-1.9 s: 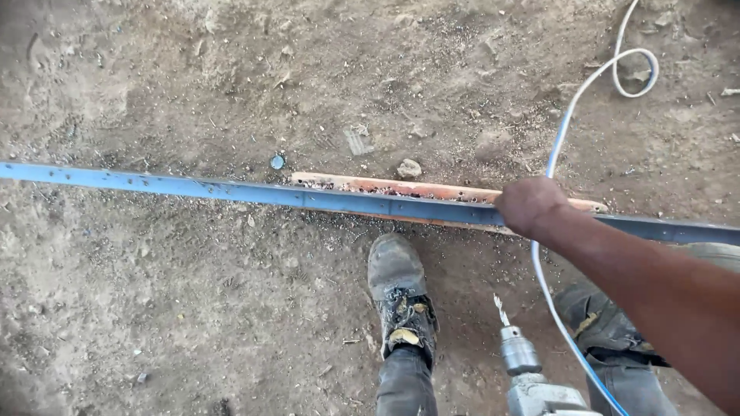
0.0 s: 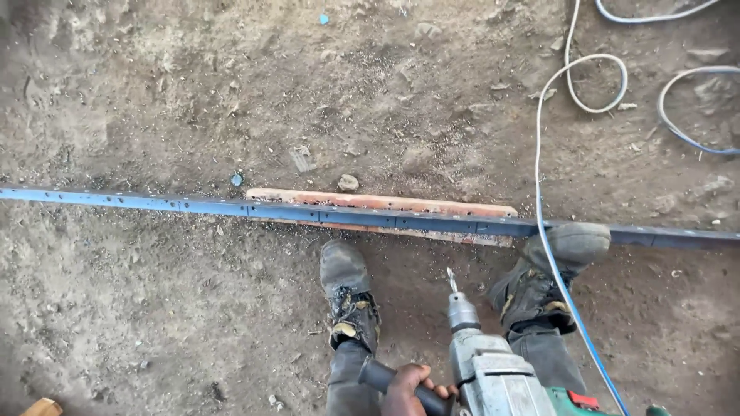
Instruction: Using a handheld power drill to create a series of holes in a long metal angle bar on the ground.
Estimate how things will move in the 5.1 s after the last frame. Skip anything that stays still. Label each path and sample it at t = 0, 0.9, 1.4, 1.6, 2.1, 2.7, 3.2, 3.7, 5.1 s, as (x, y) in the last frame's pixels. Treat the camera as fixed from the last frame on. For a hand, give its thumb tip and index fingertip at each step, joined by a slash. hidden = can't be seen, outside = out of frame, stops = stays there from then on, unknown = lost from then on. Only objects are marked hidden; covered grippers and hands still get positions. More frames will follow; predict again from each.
grey and green power drill: (509, 379) (518, 392) (525, 390) (536, 390) (538, 379) (535, 352) (549, 349) (547, 332) (544, 312)
left hand: (429, 368)/(432, 379) (426, 364)/(429, 380) (425, 356)/(427, 371) (434, 350)/(433, 364) (456, 312)/(451, 318) (467, 284)/(460, 282) (478, 284)/(475, 282) (477, 259)/(479, 257) (462, 250)/(464, 250)

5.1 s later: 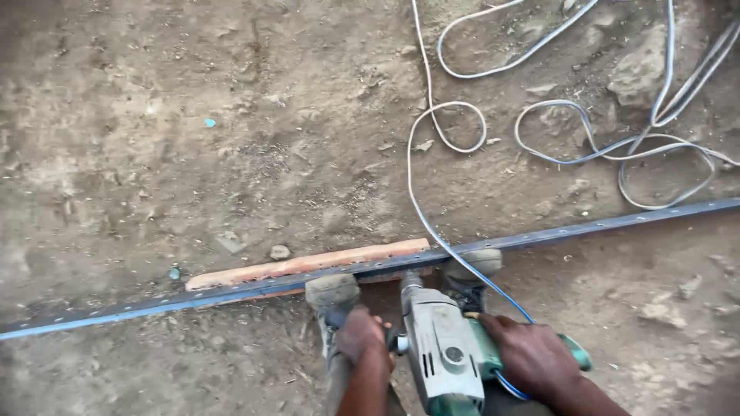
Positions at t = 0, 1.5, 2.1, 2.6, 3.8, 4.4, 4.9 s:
grey and green power drill: (446, 350) (451, 343) (455, 347) (444, 372) (433, 363) (425, 350) (431, 349)
left hand: (377, 309)/(381, 307) (369, 325)/(378, 318) (382, 311)/(387, 315) (371, 331)/(374, 331) (365, 326)/(361, 323) (364, 318)/(362, 318) (359, 317)/(360, 320)
right hand: (501, 342)/(490, 319) (503, 340)/(492, 324) (504, 354)/(485, 321) (495, 372)/(476, 346) (489, 369)/(473, 343) (492, 356)/(476, 330) (492, 356)/(474, 330)

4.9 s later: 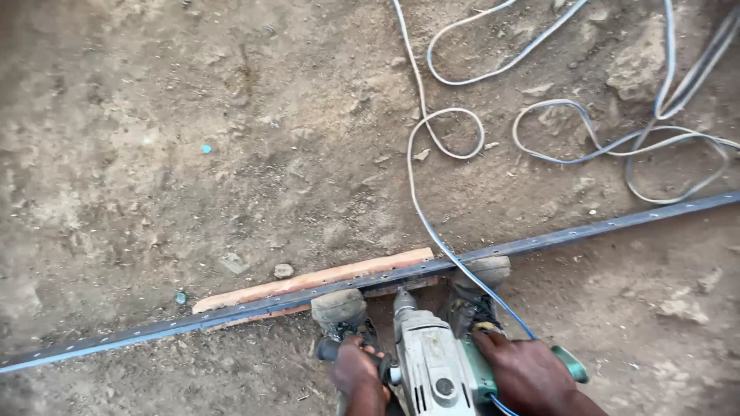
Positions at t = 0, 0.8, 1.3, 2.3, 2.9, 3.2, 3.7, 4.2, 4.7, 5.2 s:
grey and green power drill: (435, 366) (437, 367) (423, 361) outside (377, 410) (360, 395) (356, 402) (358, 397) (362, 387) (359, 379)
left hand: (360, 337)/(361, 340) (356, 341)/(361, 345) (357, 338)/(364, 344) (376, 394)/(379, 398) (304, 366)/(309, 375) (292, 353)/(294, 353) (289, 356)/(293, 357) (295, 354)/(295, 352) (292, 364)/(296, 353) (289, 367)/(293, 360)
right hand: (498, 371)/(478, 343) (499, 374)/(477, 346) (501, 375)/(479, 345) outside/(515, 396) (436, 414)/(418, 374) (419, 400)/(400, 362) (407, 415)/(398, 366) (413, 400)/(399, 358) (422, 392)/(405, 361) (417, 404)/(398, 358)

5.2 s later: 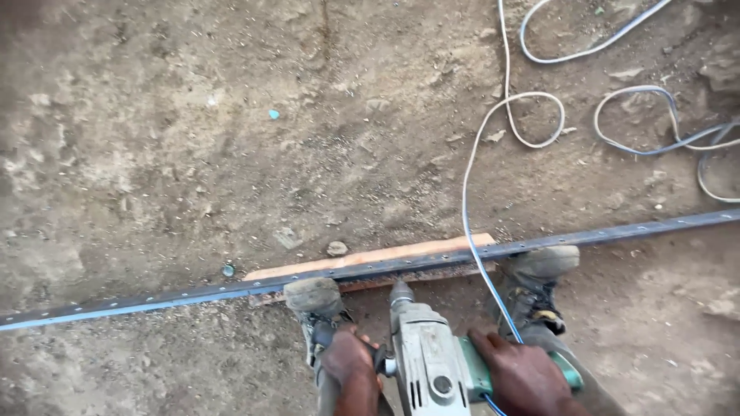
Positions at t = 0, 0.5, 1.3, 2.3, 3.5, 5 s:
grey and green power drill: (431, 363) (440, 360) (441, 347) (423, 381) (419, 368) (442, 383)
left hand: (356, 346)/(357, 340) (359, 341)/(364, 335) (362, 329)/(370, 322) (351, 338)/(353, 336) (341, 338)/(346, 334) (375, 380)/(379, 384)
right hand: (496, 390)/(474, 344) (499, 376)/(476, 335) (505, 362)/(480, 314) (480, 387)/(461, 347) (481, 382)/(461, 337) outside/(487, 371)

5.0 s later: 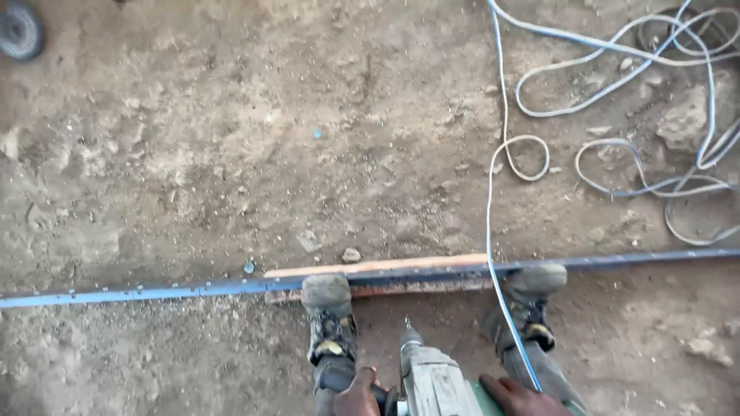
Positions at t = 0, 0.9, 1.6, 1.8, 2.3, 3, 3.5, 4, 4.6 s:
grey and green power drill: (439, 387) (377, 388) (358, 374) (360, 370) (353, 351) (352, 353) (352, 357) (351, 351) (331, 372)
left hand: (376, 382)/(379, 387) (313, 355)/(310, 359) (297, 338)/(289, 341) (295, 334)/(295, 336) (288, 317)/(289, 321) (293, 328)/(294, 333) (298, 333)/(306, 342) (298, 337)/(299, 342) (275, 336)/(275, 341)
right hand: outside/(482, 379) (433, 387)/(416, 356) (411, 373)/(399, 339) (415, 363)/(400, 330) (404, 357)/(395, 321) (410, 359)/(398, 328) (404, 353)/(394, 334) (402, 354)/(393, 334) (384, 380)/(372, 351)

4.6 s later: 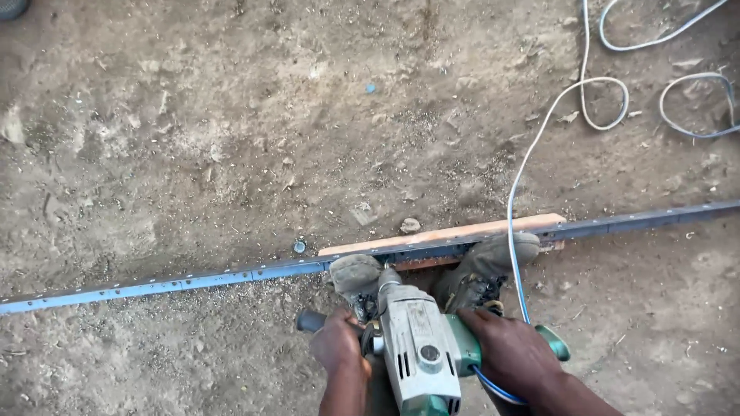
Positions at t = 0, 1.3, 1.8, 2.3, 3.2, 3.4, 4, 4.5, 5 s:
grey and green power drill: (420, 348) (423, 346) (420, 333) (418, 328) (390, 316) (418, 312) (472, 386) (424, 381) (344, 357)
left hand: (349, 315)/(351, 321) (350, 311)/(351, 310) (352, 301)/(355, 299) (358, 304)/(364, 303) (360, 319)/(367, 321) (357, 305)/(360, 305) (383, 367)/(389, 377) (339, 348)/(347, 350) (275, 326)/(272, 328)
right hand: (481, 352)/(459, 322) (481, 347)/(459, 312) (480, 329)/(458, 300) (483, 329)/(459, 301) (458, 312)/(437, 296) (478, 322)/(456, 289) (546, 396)/(508, 351) (497, 376)/(468, 345) (409, 360)/(390, 320)

